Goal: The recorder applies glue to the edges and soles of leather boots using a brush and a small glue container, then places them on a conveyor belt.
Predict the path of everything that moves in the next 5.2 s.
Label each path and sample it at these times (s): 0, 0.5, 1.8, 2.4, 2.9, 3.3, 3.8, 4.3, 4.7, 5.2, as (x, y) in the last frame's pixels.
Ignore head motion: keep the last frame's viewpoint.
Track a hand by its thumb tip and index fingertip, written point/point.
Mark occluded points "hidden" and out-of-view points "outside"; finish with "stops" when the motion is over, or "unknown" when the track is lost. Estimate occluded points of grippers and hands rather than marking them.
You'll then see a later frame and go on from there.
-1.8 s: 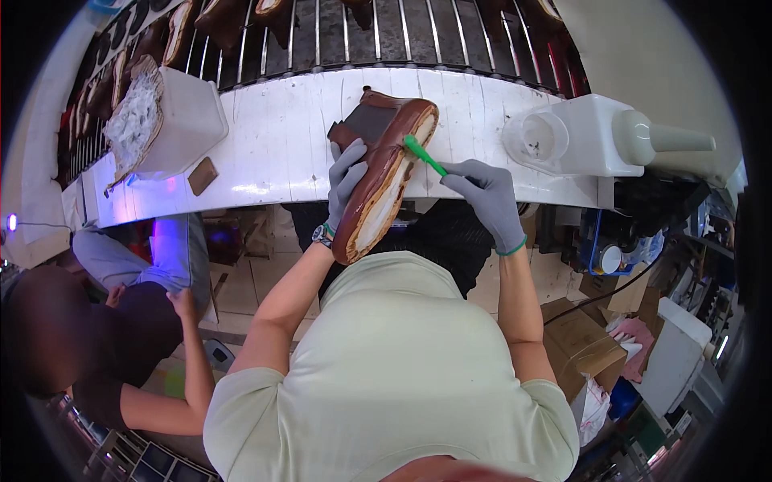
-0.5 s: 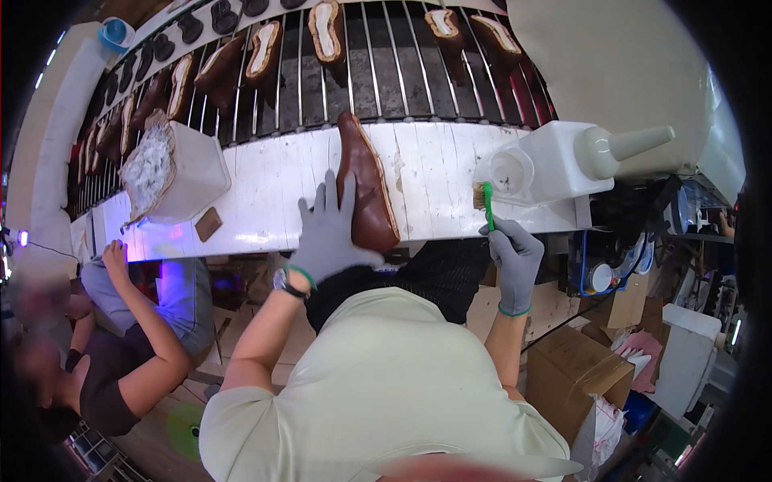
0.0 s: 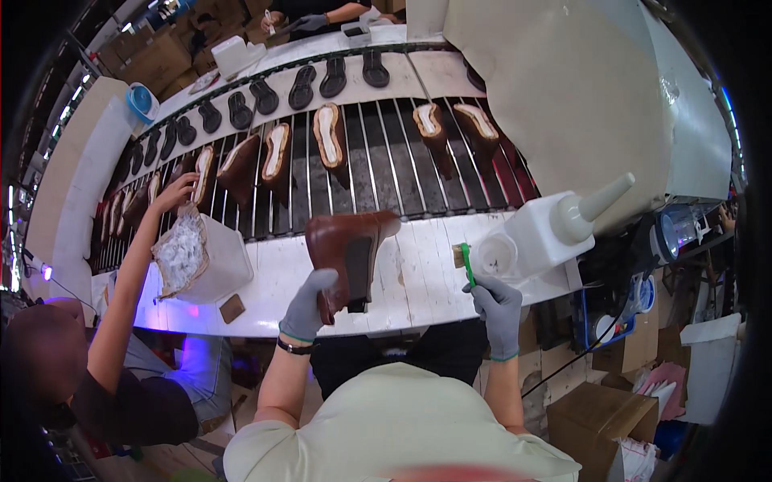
green brush: (467, 265) (492, 265) (505, 278) (506, 267) (498, 266) (502, 277) (416, 338) (418, 317) (428, 259) (428, 269)
brown leather boot: (347, 251) (358, 150) stops
brown leather boot: (478, 128) (478, 128) (482, 136) (402, 159) (347, 305) (366, 319) (391, 322) stops
left hand: (333, 276)/(347, 252) (376, 180)/(342, 159) (470, 112)/(474, 117) (361, 191)/(341, 156) (371, 313)/(349, 291) (369, 326)/(366, 298) (406, 330)/(372, 303) (409, 328)/(377, 315) (410, 326)/(384, 316) (409, 325)/(385, 315)
right hand: (475, 289)/(468, 281) (493, 289)/(485, 286) (510, 294)/(505, 283) (514, 292)/(519, 280) (507, 280)/(512, 277) (510, 284)/(500, 284) (436, 348)/(428, 327) (436, 331)/(433, 315) (445, 278)/(446, 268) (448, 286)/(447, 280)

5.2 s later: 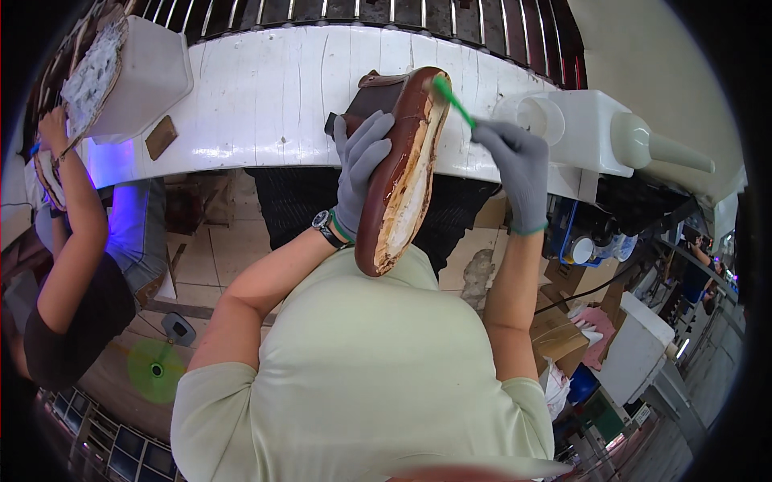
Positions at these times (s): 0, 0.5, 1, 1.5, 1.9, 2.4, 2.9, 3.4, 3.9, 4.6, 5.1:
green brush: (455, 102) (437, 159) (426, 164) (423, 194) (439, 157) (421, 195) (444, 115) (430, 109) (539, 143) (538, 115) (471, 194)
brown leather boot: (399, 166) (397, 165) (391, 162) (384, 155) (388, 173) (400, 155) (423, 99) (416, 95) (374, 65) (381, 123) (417, 132)
left hand: (411, 169)/(389, 148) (411, 168)/(387, 139) (409, 170)/(376, 124) (407, 164)/(374, 110) (407, 172)/(403, 116) (402, 202)/(438, 120) (380, 150)/(431, 103) (376, 140)/(428, 88) (349, 63)/(363, 46) (344, 74)/(389, 83) (407, 79)/(417, 74)
right hand: (478, 133)/(475, 126) (464, 186)/(461, 166) (457, 200)/(455, 174) (449, 224)/(449, 199) (466, 197)/(468, 169) (465, 216)/(473, 185) (510, 136)/(516, 109) (497, 145)/(501, 119) (542, 166)/(548, 161) (534, 156)/(524, 136) (505, 219)/(506, 187)

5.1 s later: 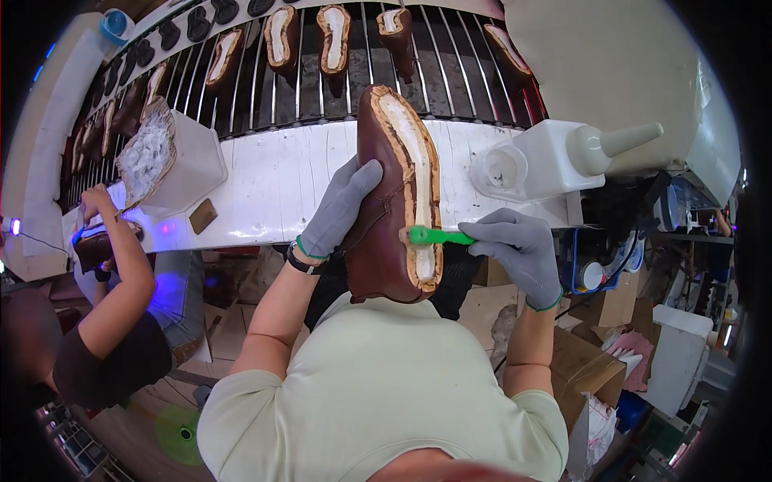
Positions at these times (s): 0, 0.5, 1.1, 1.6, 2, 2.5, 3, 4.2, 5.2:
green brush: (440, 236) (444, 156) (459, 100) (456, 166) (446, 255) (451, 241) (455, 253) (453, 233) (455, 238)
brown leather boot: (394, 199) (403, 204) (415, 204) (406, 204) (395, 196) (399, 199) (408, 233) (394, 259) (406, 256)
left hand: (375, 162)/(390, 155) (400, 183)/(402, 153) (424, 208)/(407, 152) (406, 177)/(411, 153) (387, 161)/(397, 147) (390, 153)/(403, 149) (417, 171)/(436, 191) (465, 278)/(455, 262) (464, 258)/(467, 235)
right hand: (473, 250)/(465, 224) (476, 183)/(472, 156) (487, 138)/(483, 113) (495, 177)/(480, 157) (484, 252)/(469, 235) (489, 243)/(475, 221) (489, 251)/(470, 227) (481, 232)/(463, 210) (483, 236)/(466, 216)

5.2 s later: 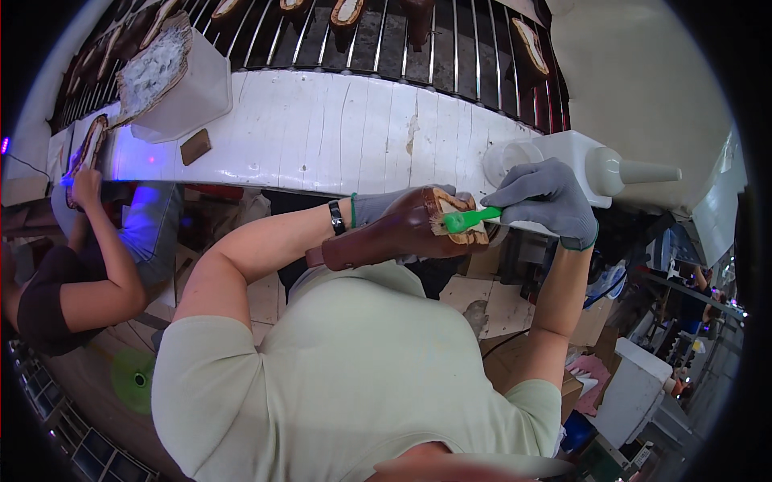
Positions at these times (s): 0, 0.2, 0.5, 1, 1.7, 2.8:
green brush: (472, 218) (471, 227) (546, 221) (472, 138) (421, 186) (415, 166)
brown leather boot: (408, 227) (402, 234) (398, 199) (354, 157) (369, 172) (381, 145)
left hand: (470, 241)/(473, 220) (466, 273)/(468, 236) (437, 179)/(455, 173) (330, 147)/(360, 138) (376, 180)/(358, 151) (350, 192)/(375, 129)
right hand: (500, 223)/(488, 198) (505, 225)/(490, 204) (541, 217)/(532, 200) (479, 169)/(474, 157) (447, 202)/(436, 193) (429, 187)/(425, 179)

